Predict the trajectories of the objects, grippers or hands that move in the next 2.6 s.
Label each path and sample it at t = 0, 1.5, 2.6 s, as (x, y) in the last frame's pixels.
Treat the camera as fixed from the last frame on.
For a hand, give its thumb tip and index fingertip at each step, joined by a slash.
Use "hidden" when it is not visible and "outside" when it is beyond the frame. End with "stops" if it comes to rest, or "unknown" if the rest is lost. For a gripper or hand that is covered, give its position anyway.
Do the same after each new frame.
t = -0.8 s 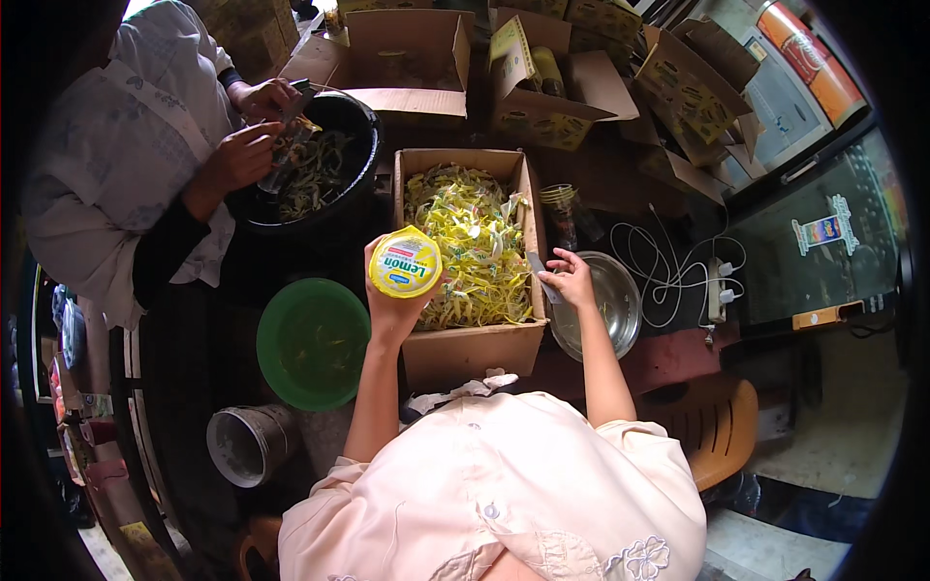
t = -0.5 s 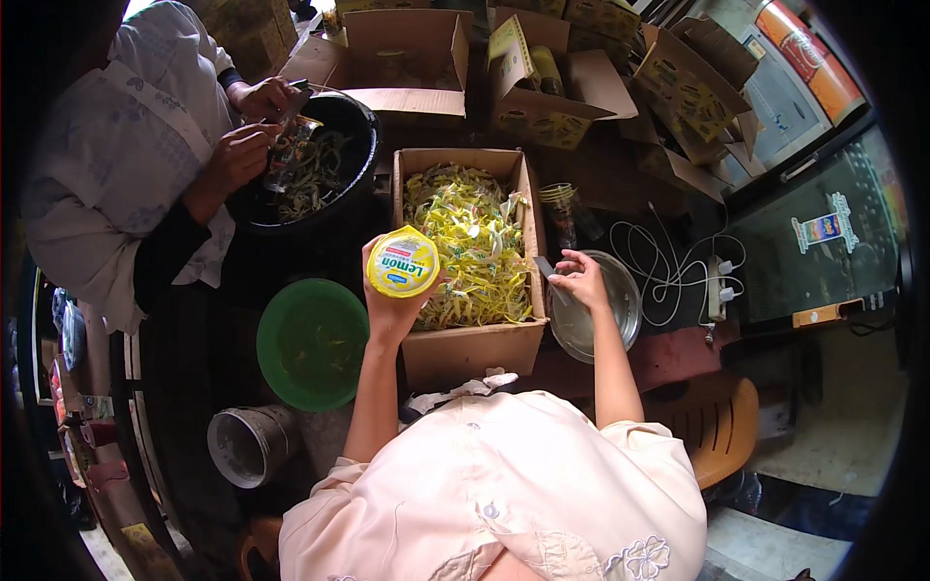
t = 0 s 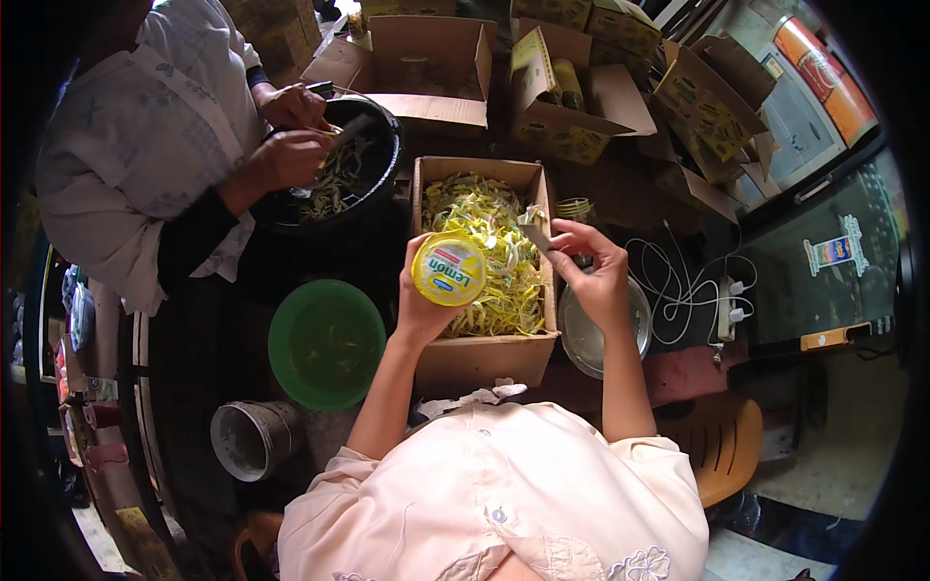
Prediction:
plastic cup with yellow Lemon lid: (449, 270) (462, 246) (458, 240)
small metal knife blade: (539, 240) (458, 235) (476, 242)
left hand: (482, 289)/(441, 236) (498, 263)/(453, 214) (494, 256)/(447, 210)
right hand: (553, 256)/(557, 224) (485, 243)/(463, 229) (504, 248)/(479, 237)

